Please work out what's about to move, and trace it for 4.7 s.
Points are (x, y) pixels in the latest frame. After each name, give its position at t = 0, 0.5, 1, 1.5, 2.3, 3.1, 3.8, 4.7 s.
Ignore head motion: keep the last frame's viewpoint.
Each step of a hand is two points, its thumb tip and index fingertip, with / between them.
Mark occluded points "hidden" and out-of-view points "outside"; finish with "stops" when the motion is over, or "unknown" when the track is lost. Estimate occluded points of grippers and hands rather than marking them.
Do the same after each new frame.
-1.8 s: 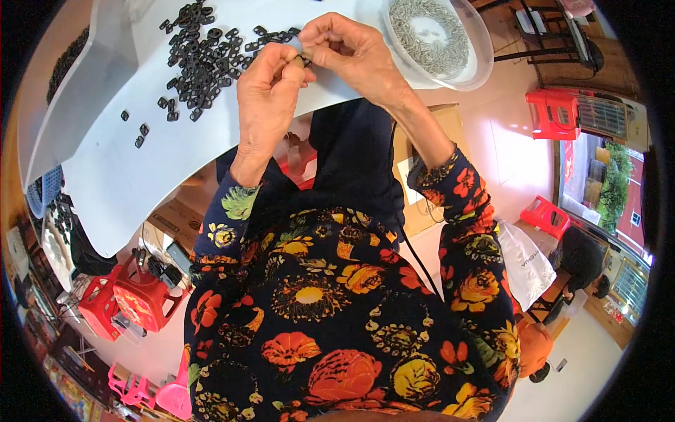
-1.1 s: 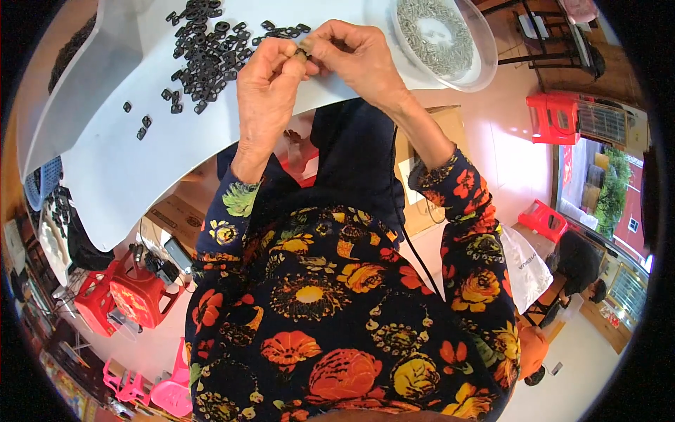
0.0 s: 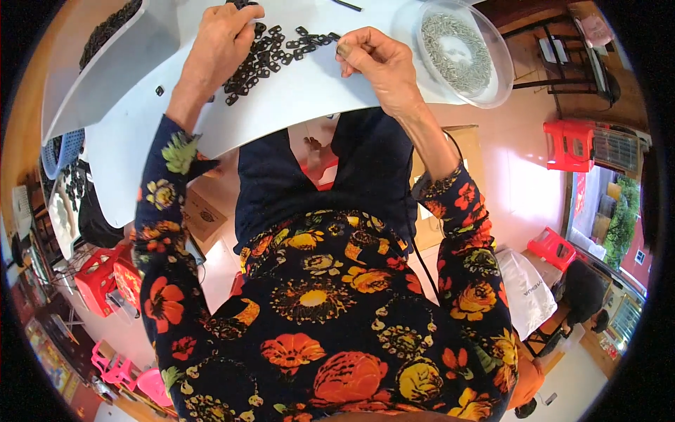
small black plastic insert: (339, 53) (339, 53) (332, 41) (334, 45) (340, 43) hidden hidden hidden
black oval plastic cord-lock shell: hidden (259, 23) (324, 27) (330, 33) (342, 34) (342, 46) (346, 48) (341, 46)
left hand: (252, 25)/(263, 13) (261, 28)/(267, 15) (312, 25)/(324, 31) (315, 29)/(329, 43) (333, 28)/(339, 46) (335, 33)/(338, 51) stops
right hand: (344, 47)/(339, 48) (346, 53)/(341, 50) (344, 48)/(338, 40) (344, 44)/(340, 33) (350, 43)/(349, 24) (333, 59)/(336, 36) (338, 58)/(341, 44) (334, 55)/(333, 41)

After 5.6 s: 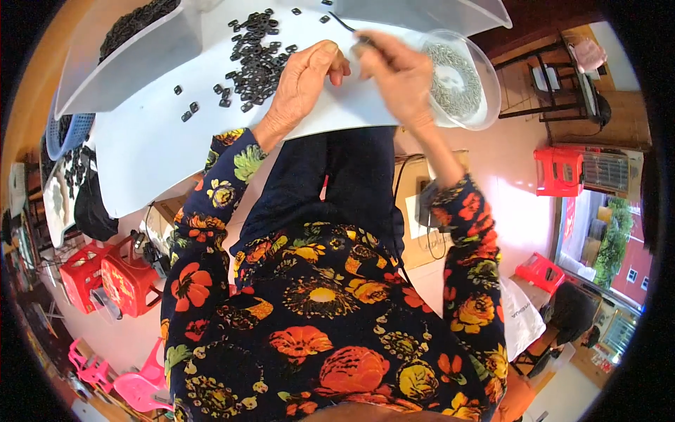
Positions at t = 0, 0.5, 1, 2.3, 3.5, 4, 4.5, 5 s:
small black plastic insert: (325, 19) (325, 19) (325, 19) (328, 48) (318, 55) (303, 67) (283, 79) (292, 81)
left hand: (330, 48)/(337, 73) (321, 80)/(331, 112) (339, 82)/(345, 112) (325, 70)/(333, 78) (314, 58)/(325, 56) (306, 68)/(314, 69) (283, 77)/(291, 76) (291, 80)/(298, 78)
right hand: (360, 46)/(357, 37) (311, 0)/outside (323, 16)/(320, 14) (328, 48)/(325, 44) (327, 55)/(324, 54) (354, 56)/(356, 52) (431, 73)/(431, 72) (438, 72)/(440, 71)

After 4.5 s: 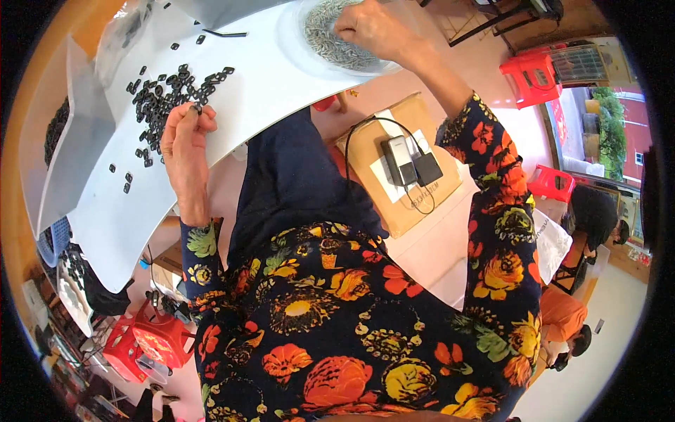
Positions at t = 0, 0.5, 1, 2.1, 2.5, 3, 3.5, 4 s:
small black plastic insert: (197, 108) (202, 107) (204, 110) (215, 109) (219, 110) (217, 105) stops
left hand: (189, 112)/(196, 107) (196, 112)/(201, 106) (198, 115)/(204, 107) (218, 106)/(227, 106) (225, 111)/(234, 111) (227, 105)/(232, 104) stops
right hand: (343, 30)/(344, 30) (351, 26)/(353, 24) (363, 22)/(361, 21) (231, 88)/(223, 82) (230, 96)/(223, 85) (232, 92)/(228, 90) stops

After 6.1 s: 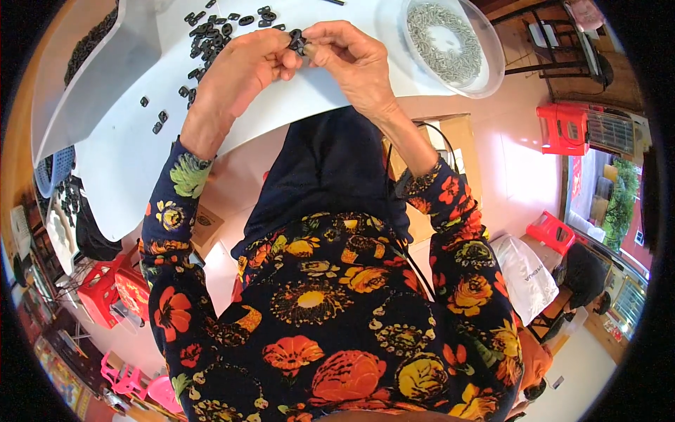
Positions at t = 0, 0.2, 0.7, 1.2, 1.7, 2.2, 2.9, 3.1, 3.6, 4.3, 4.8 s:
black oval plastic cord-lock shell: (294, 38) (297, 38) (307, 36) (307, 33) (303, 43) (308, 51) (310, 48) (310, 47) hidden hidden hidden
small black plastic insert: hidden hidden hidden hidden hidden hidden hidden hidden outside (267, 31) (284, 49)
left hand: (281, 36)/(291, 49) (282, 35)/(293, 48) (295, 37)/(296, 51) (300, 31)/(304, 47) (296, 34)/(302, 52) (301, 40)/(307, 49) (298, 36)/(308, 47) (300, 37)/(307, 52) (279, 59)/(292, 91) (287, 57)/(299, 91) (287, 53)/(298, 55)
right hand: (313, 51)/(307, 34) (310, 51)/(307, 31) (315, 49)/(309, 26) (308, 50)/(307, 25) (302, 60)/(299, 32) (297, 67)/(300, 39) (299, 62)/(301, 37) (300, 61)/(303, 39) outside (273, 5)/(272, 3) (292, 41)/(285, 41)

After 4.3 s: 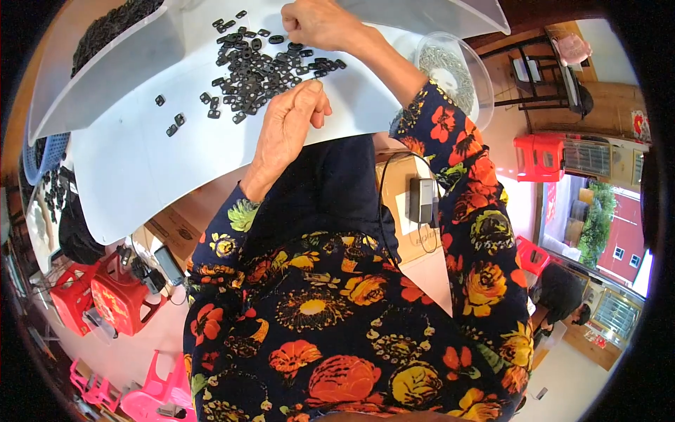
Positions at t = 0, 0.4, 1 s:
small black plastic insert: (299, 54) (307, 73) (313, 80)
left hand: (314, 82)/(317, 114) (310, 78)/(317, 81) (314, 84)/(324, 87)
right hand: (296, 29)/(295, 26) (315, 68)/(308, 66) (331, 71)/(325, 63)

